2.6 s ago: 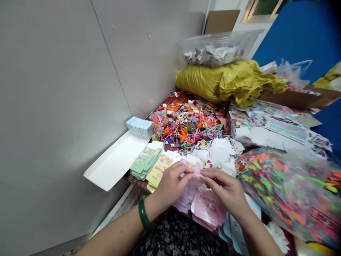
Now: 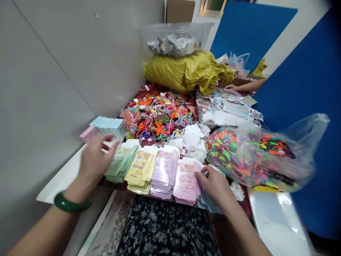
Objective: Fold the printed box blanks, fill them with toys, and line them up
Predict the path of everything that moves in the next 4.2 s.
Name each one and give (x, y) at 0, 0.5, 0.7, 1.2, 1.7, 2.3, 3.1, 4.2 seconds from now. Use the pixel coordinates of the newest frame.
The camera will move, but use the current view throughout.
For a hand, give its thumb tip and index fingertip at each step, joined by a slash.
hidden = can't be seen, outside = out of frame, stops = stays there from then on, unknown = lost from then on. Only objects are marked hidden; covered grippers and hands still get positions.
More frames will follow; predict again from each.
pink printed box: (187, 181) (188, 180) (188, 179) (194, 174) (172, 188) (173, 187) (172, 192) (180, 190)
left hand: (121, 144)/(117, 139) (182, 201)/(184, 177) (183, 202)/(184, 177) (184, 187)/(179, 164) (174, 203)/(193, 180) (180, 174)/(169, 156) (181, 193)/(184, 176) (168, 173)/(173, 163)
right hand: (199, 171)/(202, 175) (202, 172)/(202, 178) (201, 171)/(202, 177) (205, 165)/(204, 172) (189, 175)/(187, 161) (184, 169)/(182, 161) (184, 171)/(182, 161) (182, 166)/(178, 166)

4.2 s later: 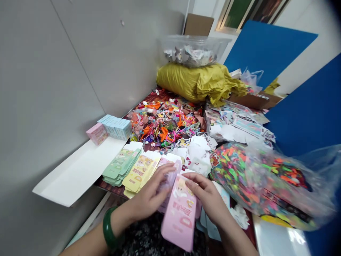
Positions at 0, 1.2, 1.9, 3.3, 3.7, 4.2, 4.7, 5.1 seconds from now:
pink printed box: (182, 208) (179, 186) (175, 184) (176, 185) (179, 187) (180, 187) (181, 186) (186, 190)
left hand: (170, 185)/(176, 175) (178, 184)/(177, 171) (173, 182)/(173, 170) (173, 184)/(172, 172) (176, 186)/(174, 174) (176, 185)/(173, 173) (179, 186)/(176, 173) (185, 185)/(184, 172)
right hand: (186, 180)/(181, 178) (220, 158)/(222, 148) (212, 163)/(208, 164) (261, 159)/(254, 159) (261, 165)/(267, 170) (282, 163)/(280, 164) (285, 155)/(283, 158) (205, 164)/(202, 168)

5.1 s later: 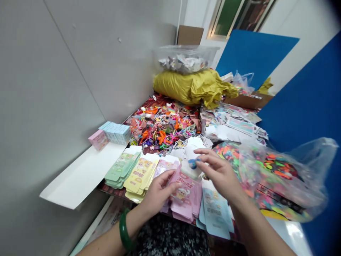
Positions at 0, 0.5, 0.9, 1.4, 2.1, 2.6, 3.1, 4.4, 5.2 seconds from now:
pink printed box: (183, 188) (170, 182) (166, 187) (152, 175) (160, 171) (172, 177) (169, 177) (168, 180) (136, 153)
orange plastic toy: hidden hidden (160, 137) (162, 137) hidden hidden (169, 177) hidden hidden
left hand: (181, 183)/(181, 172) (169, 182)/(171, 172) (164, 192)/(166, 181) (152, 176)/(155, 169) (163, 174)/(165, 167) (169, 179)/(168, 171) (166, 173)/(168, 169) (169, 178)/(170, 176) (132, 156)/(133, 146)
right hand: (198, 162)/(196, 166) (183, 150)/(182, 153) (164, 143)/(159, 141) (163, 128)/(166, 131) (165, 176)/(158, 173) (179, 171)/(180, 171) (175, 175)/(174, 172) (178, 181)/(172, 180) unknown

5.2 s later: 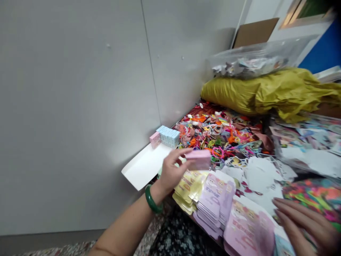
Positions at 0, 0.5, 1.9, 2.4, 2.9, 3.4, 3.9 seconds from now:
pink printed box: (198, 159) (155, 139) stops
pink printed box: (247, 228) (247, 228) (249, 226) (251, 227) (242, 226) (243, 225) (249, 212)
left hand: (190, 161)/(191, 151) (157, 141)/(156, 137) (232, 251)/(236, 211) (247, 255)/(278, 247) (261, 232)/(249, 203) (246, 199)/(231, 189) (254, 200)/(243, 176)

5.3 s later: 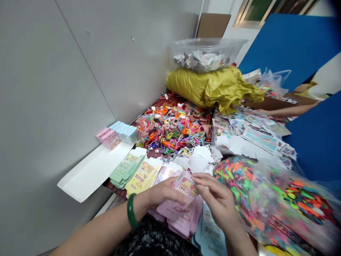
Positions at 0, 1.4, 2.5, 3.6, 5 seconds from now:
pink printed box: (180, 196) (163, 169) (178, 180) (172, 173) (178, 180)
left hand: (189, 203)/(192, 193) (164, 176)/(164, 166) (177, 183)/(180, 165) (171, 177)/(172, 163) (177, 184)/(178, 169)
right hand: (196, 188)/(190, 180) (205, 121)/(209, 121) (200, 166)/(198, 166) (197, 167)/(197, 164) (205, 167)/(202, 167)

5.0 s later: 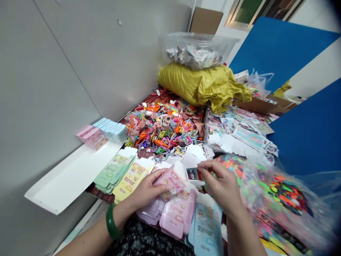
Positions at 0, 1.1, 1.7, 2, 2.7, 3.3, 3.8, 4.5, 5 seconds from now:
pink printed box: (172, 182) (173, 181) (181, 186) (172, 186) (152, 183) (155, 180) (162, 181) (163, 184) (164, 185)
orange plastic toy: hidden hidden hidden hidden hidden (164, 156) (164, 168) (163, 184) (164, 188)
left hand: (171, 187)/(172, 171) (173, 183)/(172, 169) (178, 189)/(179, 173) (173, 190)/(175, 173) (149, 192)/(151, 181) (154, 181)/(156, 172) (164, 187)/(166, 180) (154, 182)/(165, 173) (161, 182)/(167, 183)
right hand: (200, 169)/(197, 169) (281, 185)/(278, 188) (244, 173)/(242, 176) (184, 178)/(177, 177) (159, 142)/(158, 143) (167, 153)/(170, 150) (170, 189)/(162, 188) (169, 180)/(171, 182) (166, 183)/(168, 179)

